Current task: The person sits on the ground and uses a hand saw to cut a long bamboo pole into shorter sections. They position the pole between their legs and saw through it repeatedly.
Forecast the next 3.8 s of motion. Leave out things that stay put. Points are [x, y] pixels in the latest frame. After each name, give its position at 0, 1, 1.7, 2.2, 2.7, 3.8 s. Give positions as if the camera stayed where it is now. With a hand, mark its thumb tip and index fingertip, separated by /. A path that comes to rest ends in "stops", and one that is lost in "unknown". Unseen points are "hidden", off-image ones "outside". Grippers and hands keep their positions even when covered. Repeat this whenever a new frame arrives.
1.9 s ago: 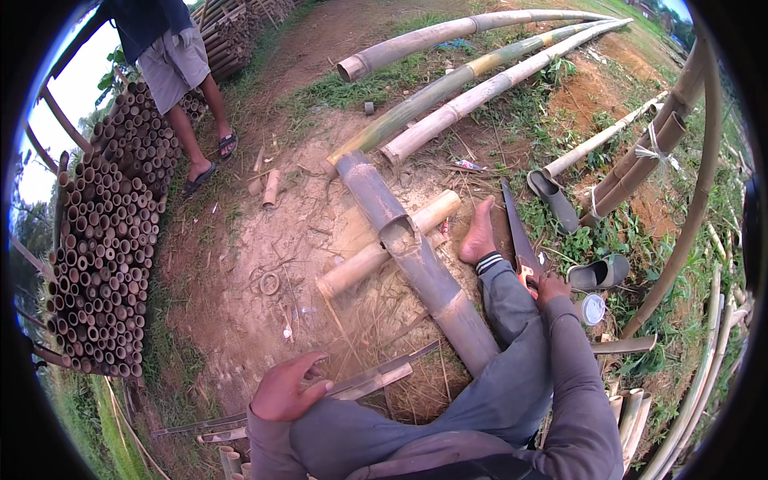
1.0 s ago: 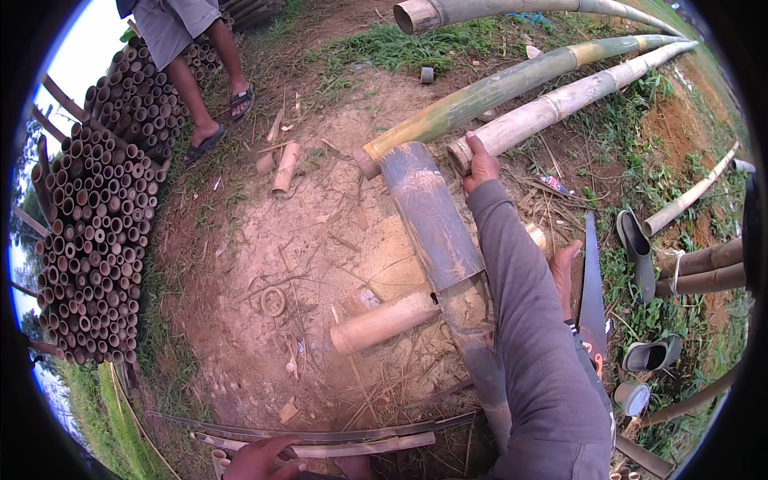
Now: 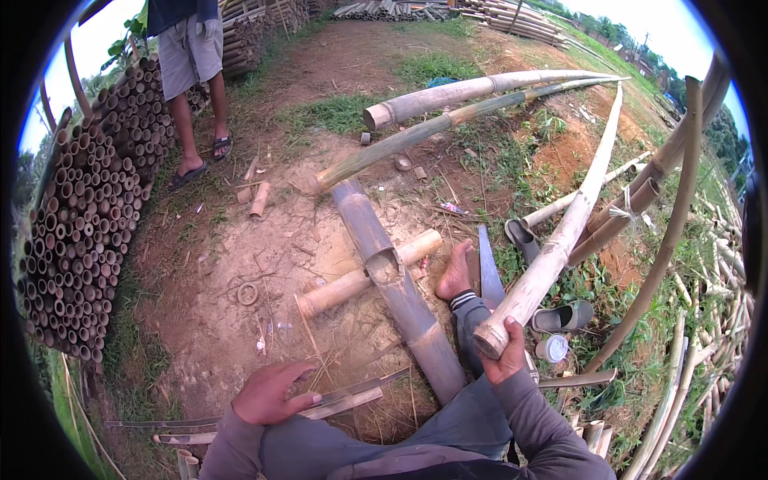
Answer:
long pale bamboo pole: [569, 230] [519, 237] [505, 248] stops
left hand: [319, 401]/[313, 367] [392, 357]/[382, 330] [297, 304]/[294, 298] [287, 324]/[284, 306] [279, 329]/[275, 310] [282, 328]/[276, 311]
right hand: [511, 319]/[494, 315] [481, 374]/[498, 349] [476, 350]/[491, 327] stops

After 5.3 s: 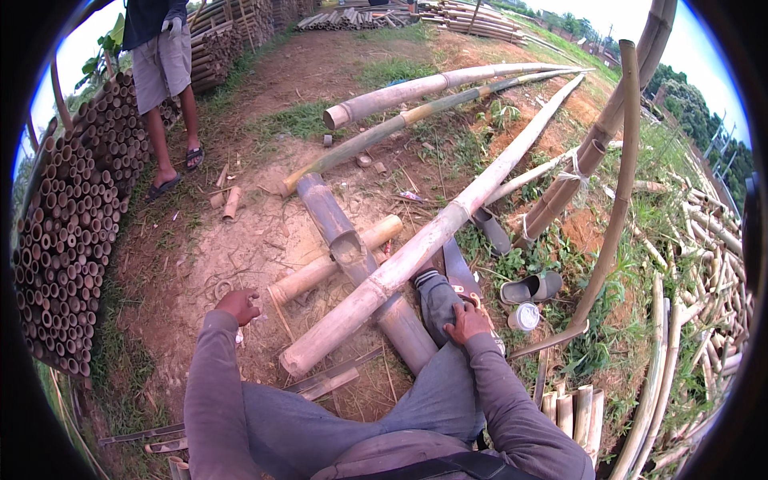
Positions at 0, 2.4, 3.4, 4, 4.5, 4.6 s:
long pale bamboo pole: [458, 214] [448, 220] [468, 201] [362, 216] [338, 273] [321, 282]
left hand: [259, 313]/[254, 297] [350, 342]/[350, 320] [417, 273]/[398, 245] [250, 319]/[239, 282] [202, 392]/[183, 361] [180, 397]/[160, 370]
right hand: [446, 327]/[457, 306] [552, 162]/[531, 121] [447, 335]/[459, 316] [447, 323]/[460, 307] [403, 199]/[396, 206] [385, 210]/[374, 214]

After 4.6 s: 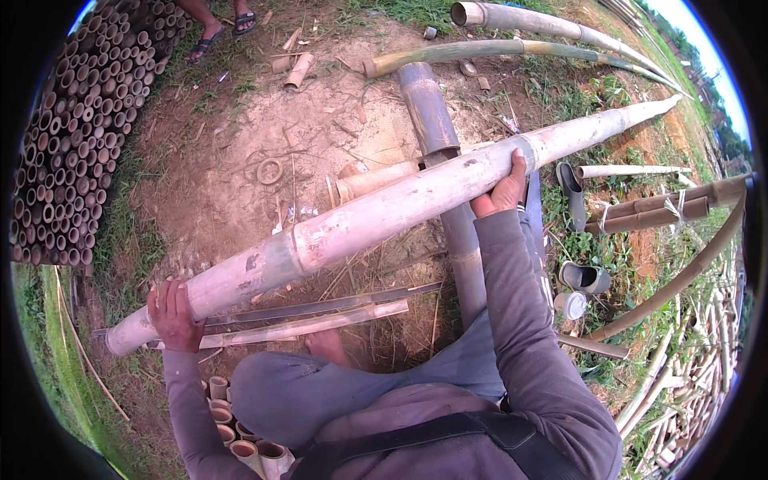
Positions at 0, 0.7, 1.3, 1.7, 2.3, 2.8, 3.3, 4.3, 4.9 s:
long pale bamboo pole: [414, 200] [433, 219] [457, 174] [394, 191] [226, 255] stops
thin bamboo measuring strip: [282, 312] [282, 312] [282, 312] [282, 312] [282, 312] [199, 341] [189, 350] [154, 373] [143, 373]
left hand: [193, 307]/[174, 281] [152, 347]/[161, 316] [163, 326]/[176, 278] [145, 299]/[158, 278] [176, 275]/[190, 267] [242, 294]/[226, 314] [219, 315]/[221, 318] [159, 333]/[159, 329] [148, 331]/[143, 328]
right hand: [517, 147]/[493, 142] [547, 206]/[523, 213] [427, 184]/[402, 169] [264, 256]/[257, 253] [395, 295]/[386, 271] [399, 300]/[397, 281] [401, 297]/[397, 285] [338, 303]/[325, 284] [299, 307]/[287, 288]

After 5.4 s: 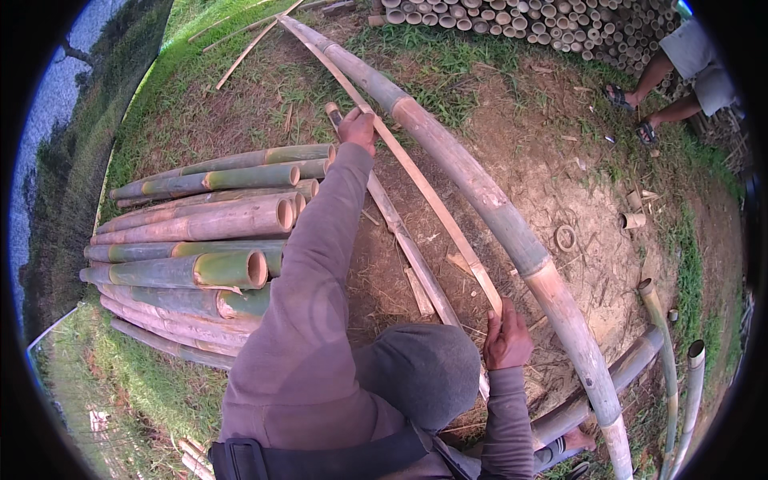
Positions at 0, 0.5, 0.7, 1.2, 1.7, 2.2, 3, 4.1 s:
thin bamboo measuring strip: [406, 163] [461, 182] [491, 174] [509, 205] [536, 266] [587, 309] [577, 336] [568, 306]
hand saw with orange handle: [570, 459] [570, 459] [570, 459] [570, 459] [570, 459] [570, 459] [550, 468] outside
left hand: [370, 112]/[368, 104] [383, 108]/[370, 100] [482, 212]/[495, 165] [478, 232]/[517, 215] [478, 245]/[522, 232] [533, 321]/[564, 307] [570, 328]/[583, 327] [570, 326]/[581, 325]
right hand: [490, 314]/[505, 297] [523, 297]/[538, 281] [538, 281]/[550, 267] [529, 290]/[554, 266] [545, 307]/[557, 290] [575, 375]/[594, 356] [523, 474]/[528, 473] outside

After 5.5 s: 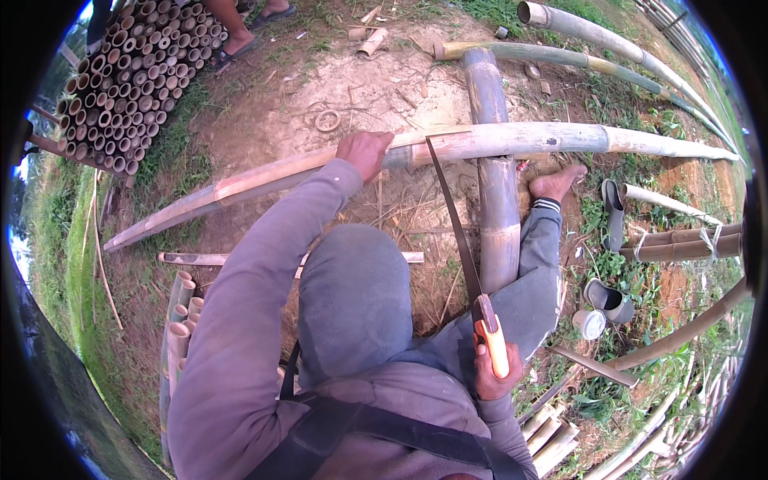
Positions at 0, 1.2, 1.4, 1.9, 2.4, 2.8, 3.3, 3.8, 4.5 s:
thin bamboo measuring strip: [294, 166] [295, 260] stops
hand saw with orange handle: [468, 266] [471, 220] [450, 187] [436, 178] [420, 141] [424, 183] [428, 120] [502, 122] [473, 116]
left hand: [378, 149]/[385, 142] [392, 167]/[388, 146] [416, 141]/[395, 135] [423, 145]/[396, 139] [424, 144]/[396, 139] [426, 145]/[398, 140] [351, 173]/[338, 120] [299, 192]/[306, 153] [320, 188]/[328, 150]
right hand: [481, 347]/[490, 343] [484, 309]/[504, 285] [462, 280]/[485, 256] [454, 275]/[477, 251] [448, 231]/[465, 208] [457, 273]/[477, 249] [442, 220]/[463, 195] [439, 229]/[463, 202] [472, 222]/[488, 205]

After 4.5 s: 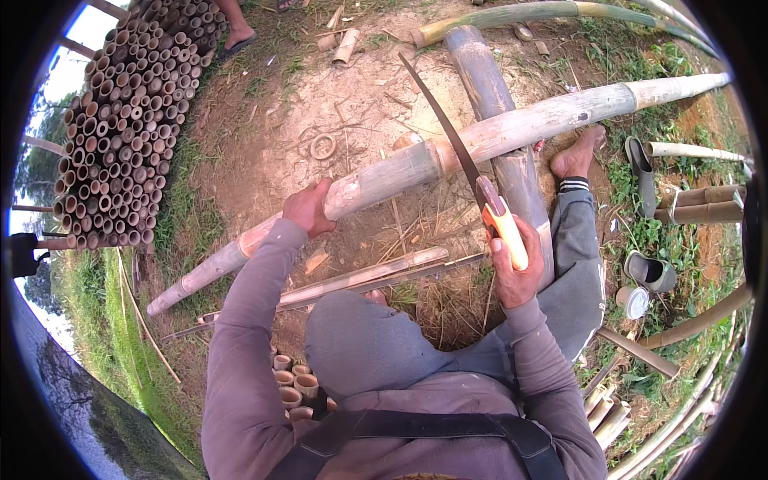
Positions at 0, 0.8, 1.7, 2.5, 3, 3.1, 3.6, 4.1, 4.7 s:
hand saw with orange handle: [470, 170] [483, 195] [489, 226] [465, 156] [466, 148] [464, 143] [465, 150] [468, 150] [473, 164]
left hand: [332, 226]/[329, 183] [353, 214]/[335, 179] [355, 218]/[339, 183] [357, 216]/[338, 173] [336, 266]/[363, 256] [334, 273]/[362, 263] [323, 273]/[355, 261] [316, 269]/[345, 254] [346, 217]/[333, 186]
right hand: [497, 242]/[511, 217] [507, 265]/[524, 238] [514, 299]/[527, 266] [494, 221]/[505, 196] [496, 198]/[502, 174] [496, 196]/[501, 172] [486, 186]/[489, 167] [483, 185]/[492, 170] [505, 215]/[501, 209]

